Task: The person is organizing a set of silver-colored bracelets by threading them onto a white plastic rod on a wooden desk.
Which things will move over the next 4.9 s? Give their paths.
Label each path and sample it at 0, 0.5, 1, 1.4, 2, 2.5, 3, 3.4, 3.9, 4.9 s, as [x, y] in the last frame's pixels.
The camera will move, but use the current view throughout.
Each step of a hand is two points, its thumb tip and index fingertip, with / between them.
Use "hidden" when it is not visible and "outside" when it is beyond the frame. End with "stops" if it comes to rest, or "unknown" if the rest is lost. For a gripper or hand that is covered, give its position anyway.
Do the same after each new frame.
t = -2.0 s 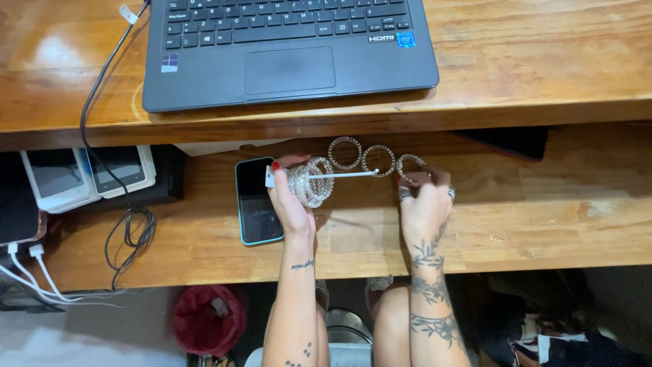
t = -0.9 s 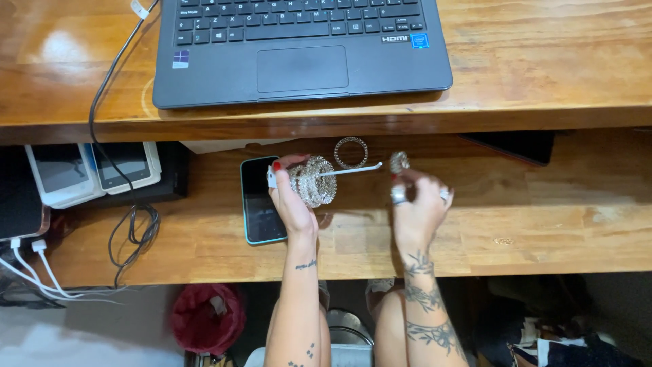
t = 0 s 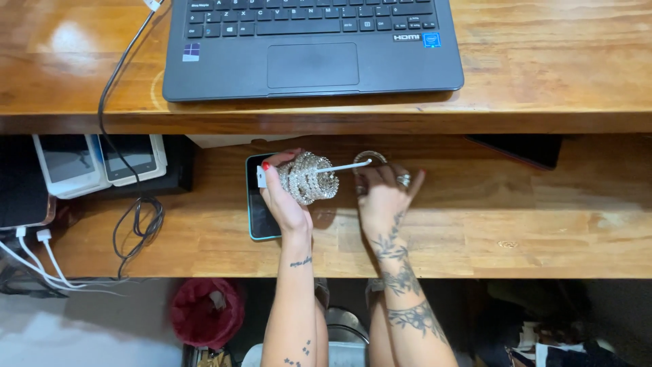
white plastic rod: [318, 171] [333, 176] [347, 184] [347, 184] [342, 180] [341, 182] [332, 177] [347, 188] [322, 175] [343, 181]
silver beaded bracelet: hidden hidden hidden hidden hidden hidden hidden [339, 194] [415, 191] [358, 187]
silver beaded bracelet: [325, 179] hidden hidden hidden [348, 185] [357, 188] [395, 177] [405, 177] stops
silver beaded bracelet: [370, 166] [355, 183] [355, 192] [398, 197] [424, 190] [444, 184] stops
silver beaded bracelet: hidden hidden hidden hidden hidden hidden hidden hidden [321, 182] [436, 202]
left hand: [266, 165]/[288, 158] [285, 163]/[306, 159] [298, 162]/[321, 163] [300, 162]/[324, 162] [292, 162]/[316, 161] [292, 161]/[318, 163] [285, 164]/[305, 159] [304, 163]/[325, 162] [276, 164]/[300, 159] [303, 161]/[323, 159]
right hand: [360, 176]/[364, 165] [388, 190]/[391, 175] [330, 197]/[352, 156] [382, 183]/[403, 168] [393, 178]/[429, 145] [347, 203]/[370, 162] [379, 182]/[410, 154] [325, 217]/[347, 165] [404, 190]/[415, 161] [438, 221]/[454, 179]

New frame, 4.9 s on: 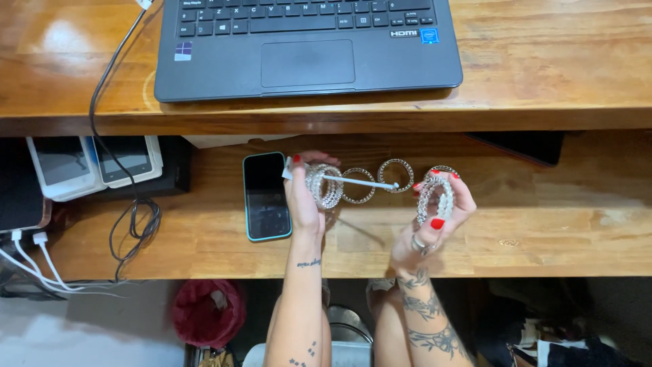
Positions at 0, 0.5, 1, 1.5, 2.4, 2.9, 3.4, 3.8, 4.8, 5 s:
white plastic rod: [341, 179] [343, 178] [360, 189] [345, 178] [348, 202] [304, 176] [305, 176] [305, 177] [325, 174] [321, 170]
silver beaded bracelet: [357, 186] [357, 186] [357, 186] [357, 186] [357, 186] [357, 186] [357, 186] [357, 186] [356, 180] [390, 163]
silver beaded bracelet: [435, 201] [411, 198] stops
silver beaded bracelet: [328, 187] [333, 186] [350, 196] [425, 183] stops
silver beaded bracelet: hidden hidden hidden [322, 184] [345, 191] [415, 201] [339, 205] [342, 204] [310, 184] [302, 184]
left hand: [300, 160]/[321, 157] [303, 159]/[323, 153] [323, 160]/[348, 159] [302, 159]/[322, 157] [326, 163]/[349, 169] [269, 165]/[286, 164] [268, 166]/[285, 164] [267, 167]/[284, 163] [280, 160]/[306, 156] [272, 161]/[297, 156]
right hand: [437, 220]/[453, 177] [338, 217]/[360, 166] [352, 199]/[364, 170] [433, 175]/[434, 163] [357, 195]/[360, 198] [403, 197]/[399, 197] [366, 194]/[376, 186] [333, 218]/[338, 187] [347, 190]/[350, 183] [379, 177]/[387, 174]

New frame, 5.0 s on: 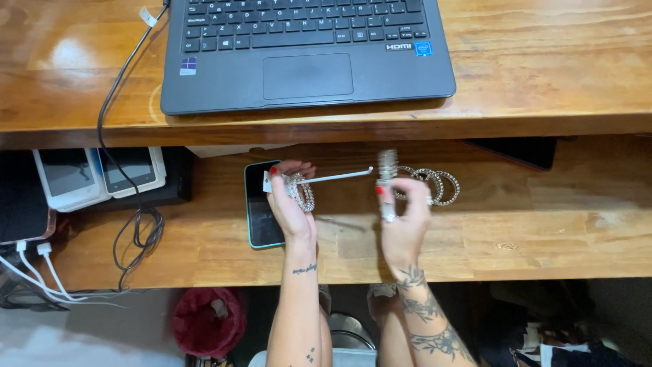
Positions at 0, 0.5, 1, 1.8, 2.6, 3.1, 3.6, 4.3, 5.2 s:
white plastic rod: [320, 178] [327, 184] [329, 183] [322, 184] [341, 189] [335, 186] [334, 185] [334, 184] [343, 188]
silver beaded bracelet: [387, 171] [320, 194] [318, 194] hidden hidden hidden hidden hidden hidden
silver beaded bracelet: [403, 182] [402, 184] [394, 174] [323, 193] hidden hidden hidden hidden hidden
silver beaded bracelet: [406, 205] [406, 205] [406, 205] [406, 205] [406, 205] [409, 213] [395, 218] [399, 199] [351, 192]
silver beaded bracelet: [426, 187] [426, 187] [426, 187] [418, 190] [352, 197] [339, 192] [339, 191] [337, 191] hidden
left hand: [272, 171]/[296, 165] [282, 172]/[305, 164] [285, 170]/[306, 165] [276, 175]/[300, 165] [292, 172]/[315, 166] [286, 171]/[310, 167] [285, 172]/[310, 167] [287, 172]/[309, 167] [297, 172]/[318, 167]
right hand: [377, 185]/[385, 182] [371, 191]/[383, 177] [388, 194]/[393, 187] [390, 204]/[388, 180] [353, 225]/[371, 218] [389, 200]/[398, 180] [378, 217]/[379, 192] [383, 197]/[398, 179] [414, 199]/[414, 177]

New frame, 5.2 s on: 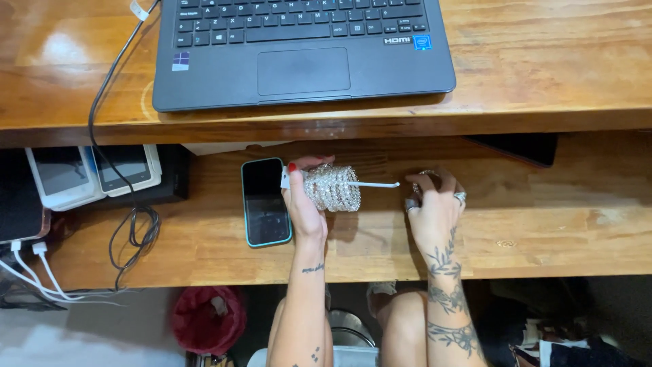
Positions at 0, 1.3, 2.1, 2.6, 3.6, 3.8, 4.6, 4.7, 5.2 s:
white plastic rod: [341, 183] [352, 187] [346, 185] [343, 183] [333, 181] [333, 181] [351, 197] [356, 198] [328, 181]
silver beaded bracelet: [430, 185] [384, 195] [439, 193] [415, 169] stops
silver beaded bracelet: [348, 189] [353, 191] [352, 191] [350, 189] [423, 188] [393, 180] [376, 169] stops
silver beaded bracelet: hidden hidden hidden hidden hidden hidden [350, 197] [356, 198] [464, 177]
left hand: [295, 168]/[316, 163] [304, 169]/[325, 163] [301, 169]/[321, 163] [298, 170]/[317, 164] [285, 168]/[306, 163] [285, 168]/[306, 163] [305, 167]/[330, 169] [311, 167]/[334, 169] [284, 167]/[305, 164]
right hand: [413, 195]/[413, 173] [410, 180]/[427, 160] [433, 183]/[432, 179] [429, 180]/[450, 166] [408, 186]/[415, 169] [401, 189]/[410, 172] [357, 202]/[367, 182] [364, 199]/[370, 180] [457, 186]/[466, 170]

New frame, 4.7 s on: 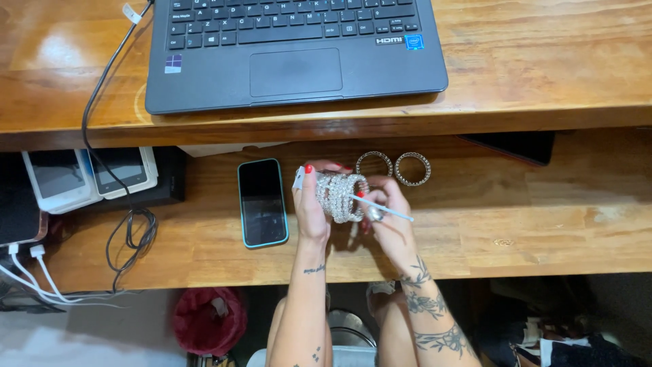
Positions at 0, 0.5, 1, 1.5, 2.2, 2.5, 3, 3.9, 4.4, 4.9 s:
white plastic rod: [354, 198] [325, 181] [329, 180] [352, 203] [307, 186] [323, 192] [354, 205] [349, 194] [359, 209] [321, 175]
silver beaded bracelet: hidden hidden hidden hidden hidden [316, 198] [344, 206] [418, 193] stops
silver beaded bracelet: hidden hidden hidden [342, 203] [334, 177] stops
silver beaded bracelet: [354, 198] [462, 176] [457, 168] stops
silver beaded bracelet: hidden hidden hidden hidden hidden hidden hidden [338, 191] [358, 199] [422, 201]
left hand: [308, 167]/[331, 169] [282, 168]/[303, 164] [284, 167]/[307, 162] [311, 168]/[335, 172] [261, 176]/[284, 168] [277, 172]/[300, 169] [312, 169]/[337, 174] [310, 165]/[333, 167] [327, 168]/[354, 174] [276, 170]/[292, 165]
right hand: [361, 198]/[367, 180] [455, 185]/[464, 169] [459, 190]/[486, 177] [353, 200]/[355, 184] [374, 188]/[386, 165] [365, 190]/[361, 179] [356, 200]/[356, 189] [436, 188]/[451, 182] [376, 197]/[376, 196] [428, 192]/[430, 183]

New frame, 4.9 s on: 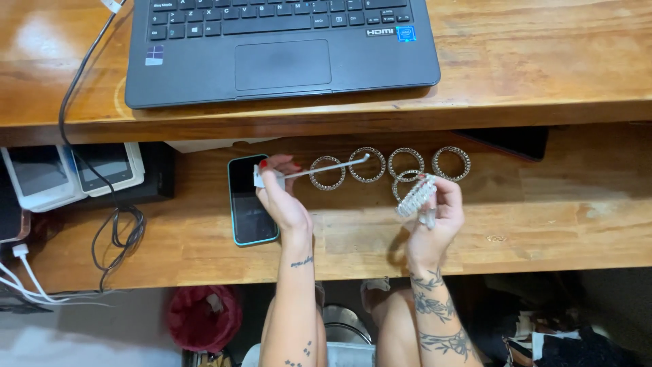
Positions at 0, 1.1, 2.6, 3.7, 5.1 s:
white plastic rod: [314, 171] [315, 173] [329, 176] [327, 176] [298, 176]
silver beaded bracelet: [411, 189] [411, 189] [317, 184] hidden hidden
silver beaded bracelet: [327, 172] [327, 172] [327, 172] [327, 172] [353, 165]
silver beaded bracelet: [405, 164] [405, 164] [405, 164] [325, 183] hidden
silver beaded bracelet: [367, 164] [367, 164] [367, 164] [367, 164] [301, 179]
silver beaded bracelet: [416, 197] [415, 168] [303, 182] hidden hidden
left hand: [267, 166]/[284, 161] [267, 166]/[284, 161] [282, 162]/[302, 155] [281, 162]/[301, 159] [251, 168]/[271, 162]
right hand: [421, 188]/[423, 179] [405, 188]/[413, 181] [384, 202]/[388, 185] [379, 183]/[390, 166] [363, 183]/[367, 173]

